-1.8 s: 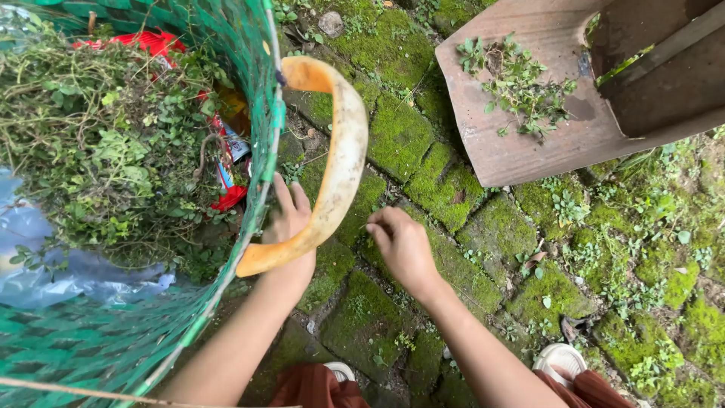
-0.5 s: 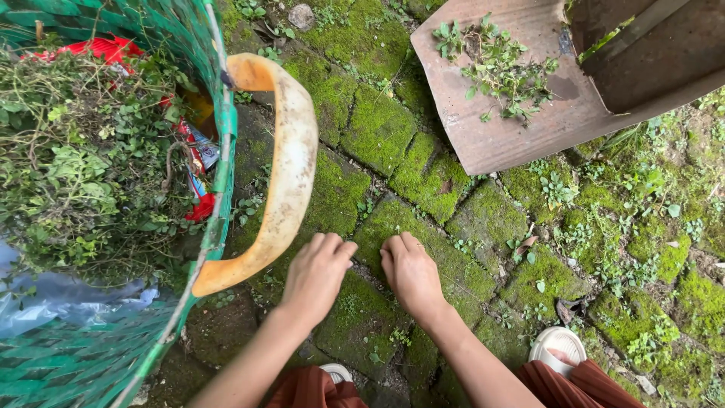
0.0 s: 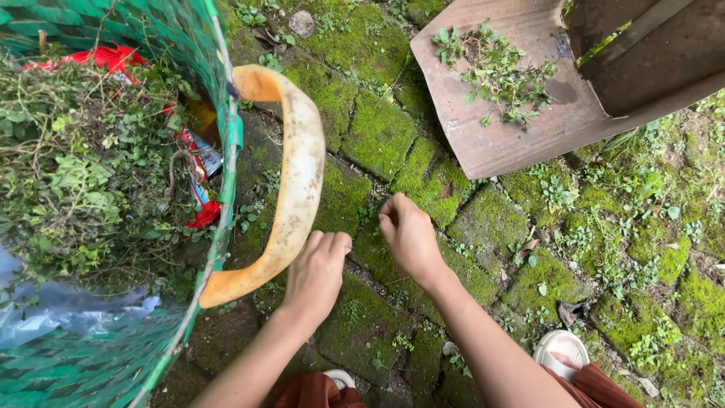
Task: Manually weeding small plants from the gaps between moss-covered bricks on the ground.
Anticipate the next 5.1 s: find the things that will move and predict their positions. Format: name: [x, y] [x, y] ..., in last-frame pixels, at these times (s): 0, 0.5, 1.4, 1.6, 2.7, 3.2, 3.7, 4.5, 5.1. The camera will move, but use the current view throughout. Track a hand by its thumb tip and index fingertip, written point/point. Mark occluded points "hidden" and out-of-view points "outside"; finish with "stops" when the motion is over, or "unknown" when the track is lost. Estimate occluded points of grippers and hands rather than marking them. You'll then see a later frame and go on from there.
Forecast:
left hand: [333, 253]/[342, 243] [360, 236]/[357, 237] [361, 235]/[364, 216] [384, 233]/[385, 214] [415, 253]/[420, 236] [427, 270]/[432, 258] [440, 265]/[443, 250] [449, 253]/[450, 247] [447, 206]/[435, 175]
right hand: [386, 217]/[392, 214] [369, 239]/[364, 220] [614, 143]/[611, 124] [594, 225]/[589, 216] [496, 238]/[493, 228] [460, 270]/[452, 254] [469, 260]/[469, 250] [474, 260]/[473, 257] [494, 195]/[510, 160]

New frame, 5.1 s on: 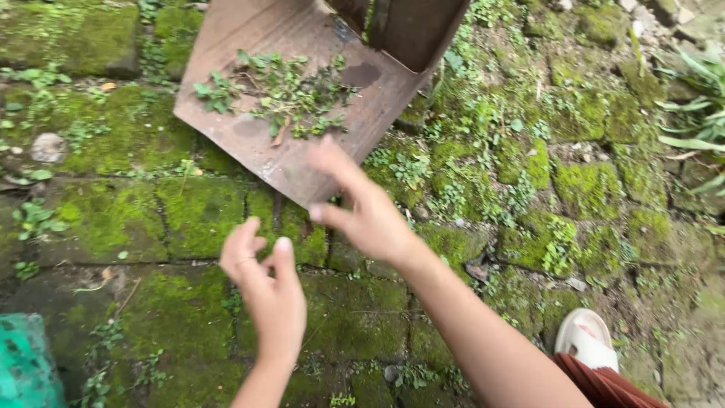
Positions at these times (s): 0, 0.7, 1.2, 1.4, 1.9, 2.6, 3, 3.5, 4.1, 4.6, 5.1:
left hand: [285, 246]/[253, 221] [286, 262]/[261, 235] [292, 271]/[275, 245] [294, 272]/[277, 246] [295, 274]/[280, 248] [322, 281]/[320, 263] [356, 216]/[354, 199] [420, 310]/[437, 295] [421, 306]/[427, 295] [393, 212]/[389, 212] [317, 167]/[320, 156]
right hand: [318, 213]/[314, 170] [403, 246]/[413, 218] [408, 236]/[414, 232] [405, 234]/[410, 219] [409, 230]/[414, 230] [378, 225]/[386, 224] [374, 160]/[375, 121] [505, 263]/[499, 252] [472, 273]/[468, 261] [444, 254]/[448, 247] [464, 223]/[461, 220]

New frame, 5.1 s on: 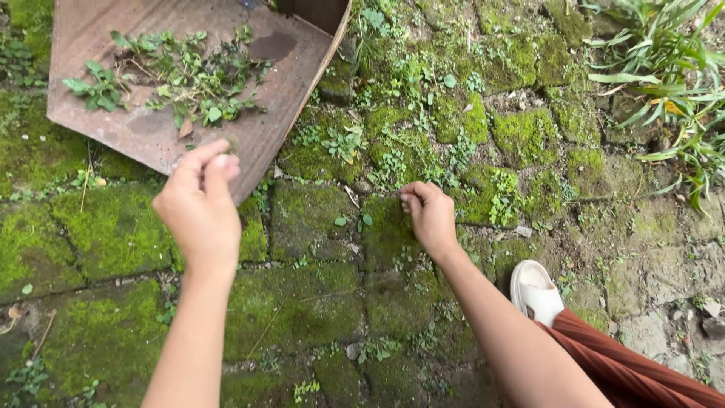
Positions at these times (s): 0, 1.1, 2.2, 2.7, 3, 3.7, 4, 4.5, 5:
pale green leafy weed: [344, 143] [344, 143] [344, 143] [344, 143] [344, 143] [352, 133] [350, 112] [350, 125] [357, 164]
left hand: [218, 158]/[221, 144] [236, 167]/[242, 151] [215, 176]/[221, 158] [220, 97]/[212, 73] [238, 107]/[225, 120] [164, 204]/[150, 188] [165, 204]/[152, 187] [171, 208]/[162, 190] [276, 225]/[278, 210]
right hand: [405, 195]/[402, 192] [387, 162]/[388, 164] [396, 165]/[397, 166] [262, 42]/[256, 7] [322, 39]/[328, 36] [347, 139]/[356, 133] [348, 137]/[346, 130] [341, 147]/[349, 143] [358, 160]/[371, 170]

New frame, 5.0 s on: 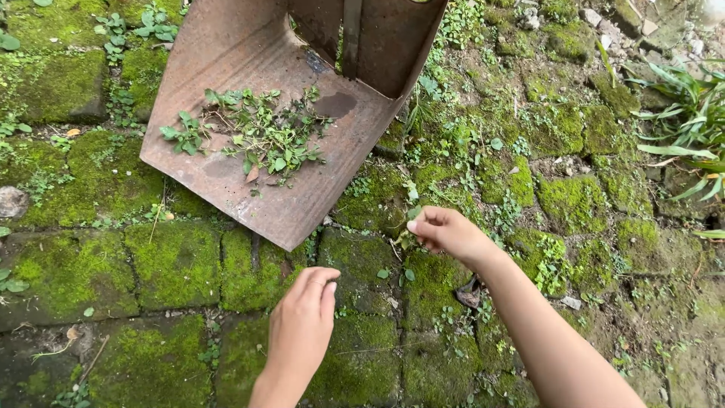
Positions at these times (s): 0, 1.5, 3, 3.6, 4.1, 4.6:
dark curled dead leaf: [468, 295] [468, 295] hidden [473, 299] [481, 291] [446, 252]
left hand: [331, 287]/[333, 272] [397, 271]/[401, 261] [495, 308]/[499, 310] [393, 195]/[387, 158] [466, 292]/[460, 250] [399, 218]/[399, 216]
right hand: [409, 227]/[421, 237] [547, 283]/[539, 275] [508, 311]/[497, 303] [495, 290]/[496, 283] [500, 283]/[505, 276] [481, 301]/[478, 278]

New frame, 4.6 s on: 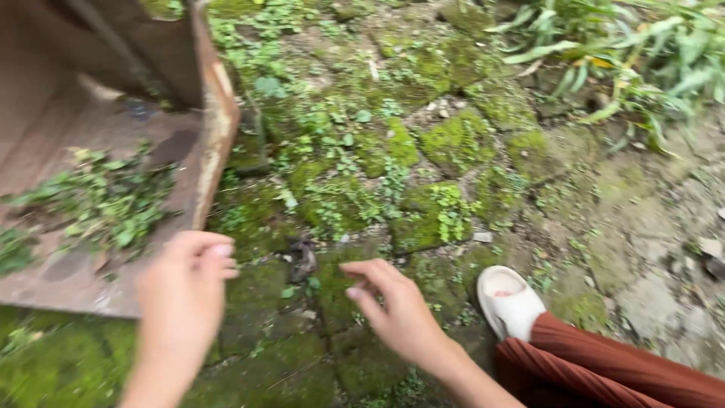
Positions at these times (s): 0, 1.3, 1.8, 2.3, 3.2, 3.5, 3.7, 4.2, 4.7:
dark curled dead leaf: [301, 258] [54, 178] hidden hidden hidden hidden hidden hidden hidden
left hand: [228, 249]/[233, 245] [92, 219]/[60, 216] [430, 221]/[436, 207] [442, 221]/[444, 210] [445, 215]/[443, 212] [441, 216]/[440, 208] [442, 214]/[445, 204] [446, 218]/[451, 211] [449, 222]/[452, 214]
right hand: [351, 293]/[345, 269] [503, 215]/[508, 198] [500, 221]/[498, 213] [468, 215]/[470, 207] [474, 215]/[477, 212] [498, 200]/[502, 199] [493, 202]/[494, 198] stops

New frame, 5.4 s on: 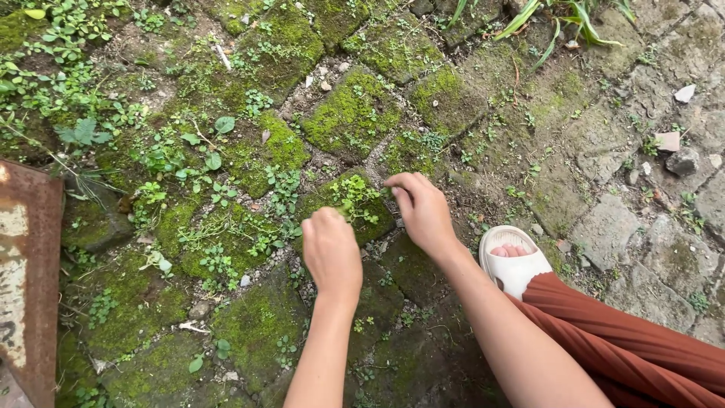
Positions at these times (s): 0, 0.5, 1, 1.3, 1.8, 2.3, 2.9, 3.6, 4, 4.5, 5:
bunch of bright green small-leaved weeds: [352, 202] [318, 244] [319, 250] [318, 255] [319, 253] [316, 256] [316, 256] [317, 249] [154, 304] outside outside
left hand: [337, 222]/[335, 221] [306, 241]/[305, 245] [308, 245]/[309, 249] [305, 251]/[307, 253] [306, 251]/[307, 253] [304, 253]/[305, 255] [304, 252]/[304, 255] [293, 251]/[316, 235] [79, 341]/[98, 318] outside outside
right hand: [396, 189]/[391, 182] [361, 202]/[362, 194] [361, 199]/[354, 195] [361, 191]/[363, 188] [354, 216]/[355, 195] [360, 216]/[363, 212] [349, 225]/[346, 215] [319, 271]/[303, 250] [188, 380]/[144, 353] [171, 378]/[140, 348] [247, 301]/[229, 277]

